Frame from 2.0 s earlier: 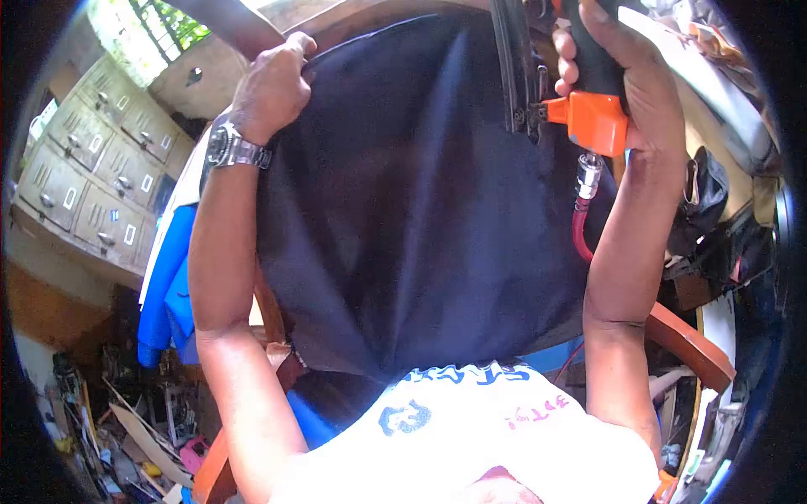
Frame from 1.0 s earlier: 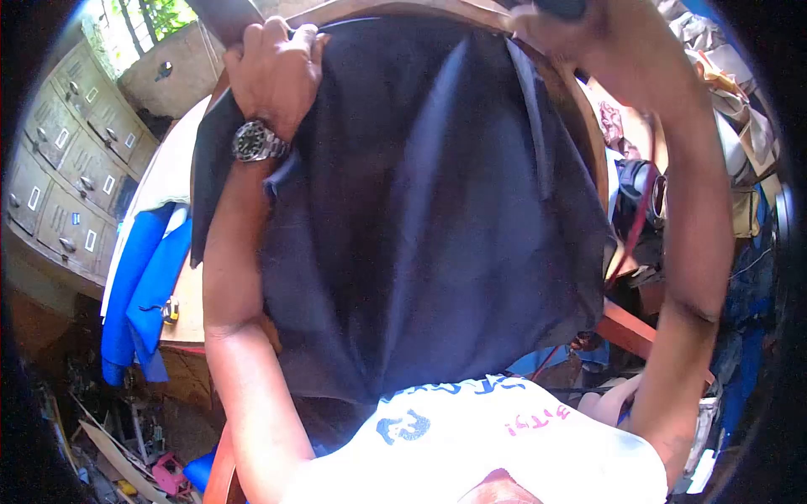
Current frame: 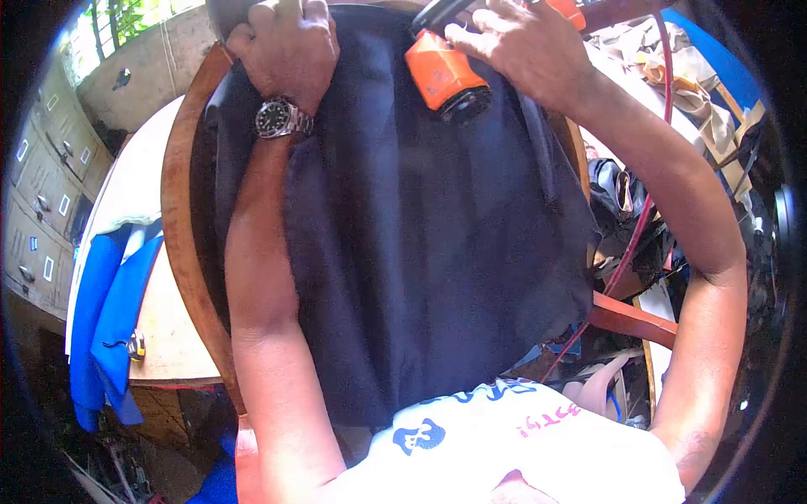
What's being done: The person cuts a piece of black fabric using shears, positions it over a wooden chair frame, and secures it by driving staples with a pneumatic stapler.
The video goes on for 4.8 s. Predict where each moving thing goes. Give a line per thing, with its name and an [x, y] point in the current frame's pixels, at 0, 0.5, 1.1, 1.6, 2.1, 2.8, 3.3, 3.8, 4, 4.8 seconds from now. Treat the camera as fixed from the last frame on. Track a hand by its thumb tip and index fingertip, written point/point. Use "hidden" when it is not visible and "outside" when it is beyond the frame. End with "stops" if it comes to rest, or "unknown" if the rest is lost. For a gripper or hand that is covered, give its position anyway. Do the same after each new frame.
orange and black pneumatic stapler: [485, 42] [486, 41] [465, 41] [474, 45] [468, 44] [496, 93] [546, 55] [506, 48] [517, 47] [510, 60]
large black fabric sheet: [410, 214] [409, 219] [405, 213] [408, 216] [412, 215] [430, 232] [417, 230] [412, 231] [427, 227] [422, 229]
left hand: [324, 13]/[310, 3] [324, 22]/[311, 9] [321, 15]/[308, 11] [323, 14]/[308, 8] [325, 16]/[311, 10] [329, 31]/[311, 27] [312, 35]/[288, 39] [282, 47]/[277, 29] [257, 26]/[270, 3] [274, 61]/[255, 63]
right hand: [481, 44]/[461, 31] [488, 39]/[469, 24] [469, 39]/[444, 22] [478, 50]/[455, 32] [470, 44]/[450, 27] [503, 93]/[480, 78] outside/[522, 32] [470, 2]/[477, 29] outside/[483, 19] [465, 18]/[471, 38]

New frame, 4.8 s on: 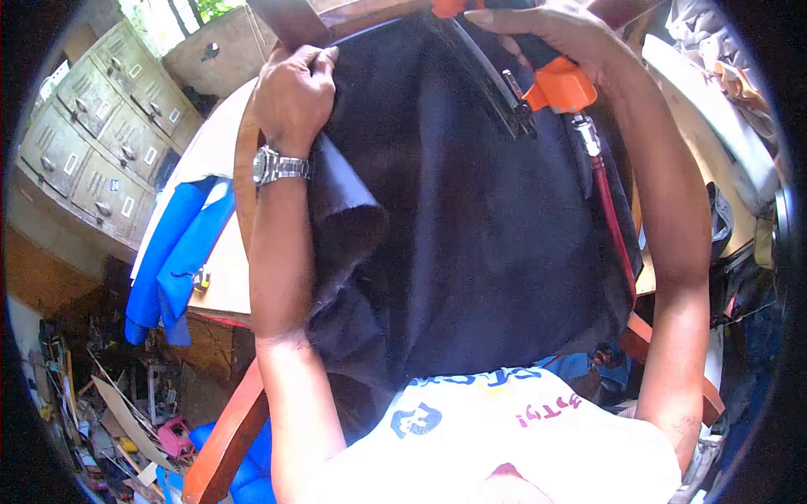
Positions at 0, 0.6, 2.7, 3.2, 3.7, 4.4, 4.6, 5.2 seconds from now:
orange and black pneumatic stapler: [523, 48] [452, 52] hidden [737, 283] [652, 282] [645, 246] stops
large black fabric sheet: [454, 202] [456, 201] hidden [638, 308] [638, 308] [639, 317] [664, 308] [617, 381]
right hand: [467, 14]/[490, 30] [410, 19]/[429, 35] unknown

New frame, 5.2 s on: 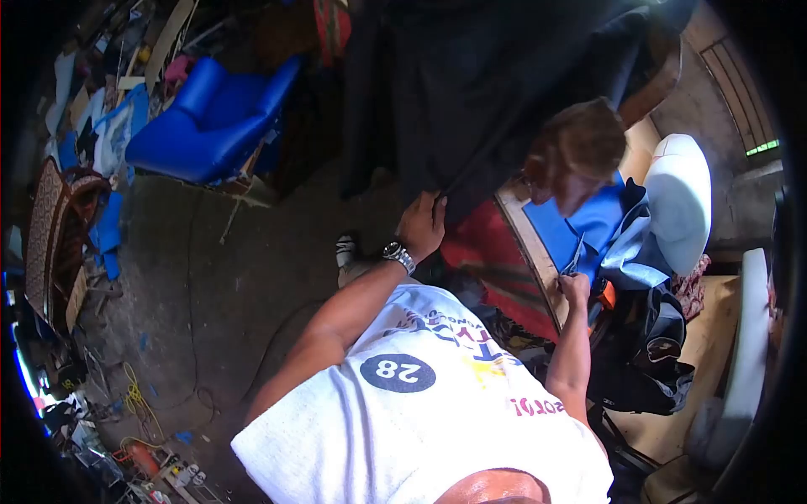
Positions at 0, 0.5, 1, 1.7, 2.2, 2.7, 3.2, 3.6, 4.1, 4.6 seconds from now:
black-handled shears: [574, 262] [536, 291] [495, 200] [464, 157] [415, 93] [386, 99] [377, 56] [371, 70] [377, 100] [390, 163]
large black fabric sheet: [485, 76] [465, 82] [451, 76] [445, 50] [449, 25] outside outside outside [497, 34] [497, 34]
black fabric offcut strip: hidden hidden hidden hidden [405, 178] [366, 179] [371, 167] [360, 188] [298, 263] [208, 326]
left hand: [443, 200]/[437, 192] [450, 209]/[441, 193] [440, 208]/[438, 198] [406, 219]/[412, 205] [341, 236]/[350, 223] [266, 223]/[269, 213] [272, 237]/[275, 227] [262, 271]/[264, 263] [238, 341]/[237, 342] [91, 303]/[88, 311]
right hand: [562, 281]/[565, 280] [533, 303]/[537, 289] [502, 244]/[510, 223] [462, 194]/[471, 185] [408, 114]/[427, 111] [368, 116]/[392, 114] [364, 71]/[389, 74] [352, 86]/[388, 83] [368, 108]/[384, 109] [382, 129]/[389, 134]

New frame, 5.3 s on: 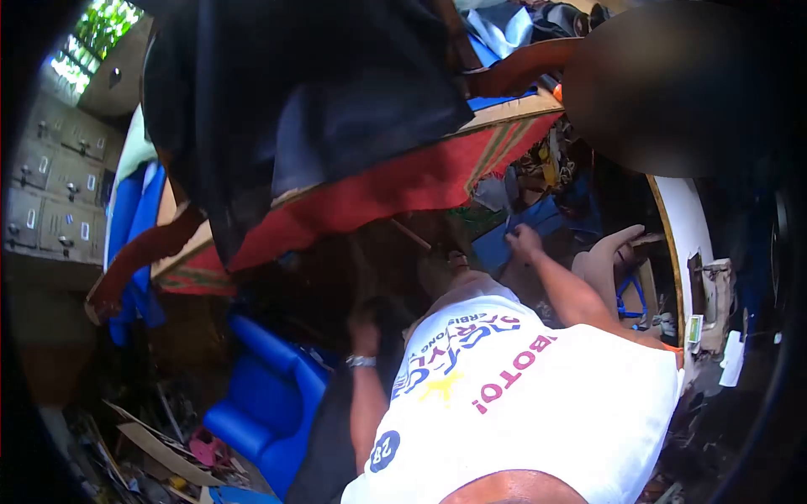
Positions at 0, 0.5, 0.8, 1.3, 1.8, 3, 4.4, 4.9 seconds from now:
large black fabric sheet: [303, 101] [303, 101] [303, 101] [303, 101] [303, 76] [292, 81] [276, 30] [285, 82]
black fabric offcut strip: [338, 422] [352, 318] [348, 260] [348, 260] [348, 260] [348, 260] hidden hidden
left hand: [368, 320]/[365, 309] [281, 259]/[265, 264] [227, 304]/[229, 302] [183, 145]/[156, 158] [90, 157]/[84, 174] [101, 196]/[122, 185] [95, 190]/[87, 191] [152, 220]/[156, 226]
right hand: [504, 237]/[512, 228] [502, 93]/[507, 91] [492, 82]/[497, 85] [485, 21]/[482, 9] outside [505, 17]/[500, 24] outside [528, 64]/[522, 61]

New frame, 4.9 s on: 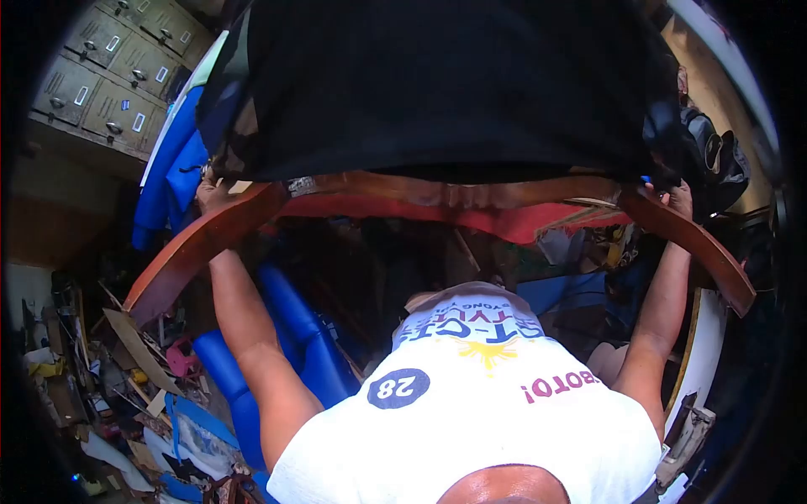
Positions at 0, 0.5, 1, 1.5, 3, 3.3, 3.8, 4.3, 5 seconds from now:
orange and black pneumatic stapler: [670, 180] [670, 180] [670, 180] [670, 180] [670, 180] [670, 180] [670, 180] [671, 179] [696, 233]
large black fabric sheet: [441, 82] [472, 77] [490, 51] [496, 64] [503, 87] [512, 55] [523, 60] [517, 49] [521, 65]
left hand: [219, 163]/[221, 169] [431, 269]/[432, 264] [585, 175]/[596, 152] [593, 172]/[595, 159] [566, 185]/[585, 172] [580, 193]/[589, 171] [579, 199]/[592, 173] [582, 202]/[596, 177] [573, 200]/[590, 174]
right hand: [664, 177]/[660, 170] [586, 282]/[583, 279] [655, 170]/[664, 159] [614, 169]/[617, 158] [612, 179]/[603, 175] [614, 181]/[603, 175] [693, 120]/[692, 117] [658, 188]/[664, 182] [680, 231]/[678, 232]

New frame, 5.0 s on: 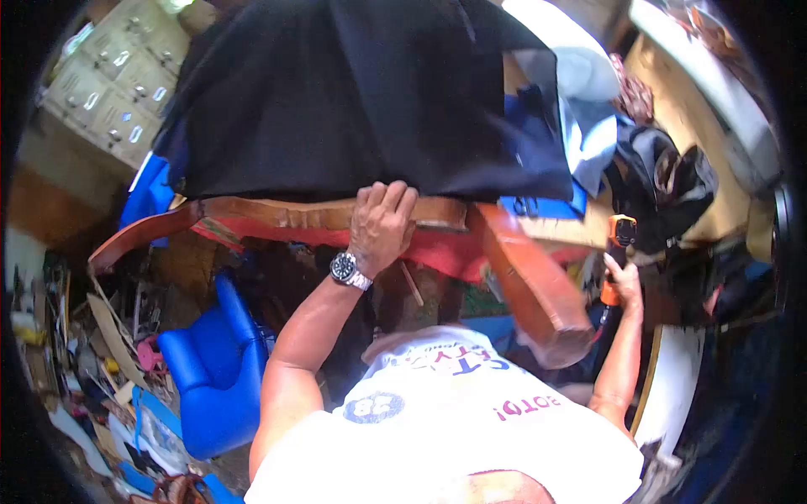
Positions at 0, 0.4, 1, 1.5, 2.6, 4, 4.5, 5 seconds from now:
orange and black pneumatic stapler: [618, 258] [479, 358] [416, 240] [413, 241] [547, 290] hidden hidden hidden
large black fabric sheet: [366, 101] [339, 124] [292, 129] [280, 137] [296, 126] [302, 109] [234, 133] [294, 117]
left hand: [407, 221]/[414, 193] [396, 222]/[409, 197] [390, 217]/[400, 203] [394, 216]/[392, 205] [379, 234]/[365, 214] [162, 201]/[163, 202] [122, 191]/[130, 188] [183, 196]/[186, 186]
right hand: [605, 259]/[606, 261] [451, 366]/[467, 356] [389, 224]/[411, 237] [391, 208]/[420, 232] [537, 282]/[545, 277] [382, 305]/[384, 295] [221, 205]/[208, 180] [242, 199]/[231, 191]

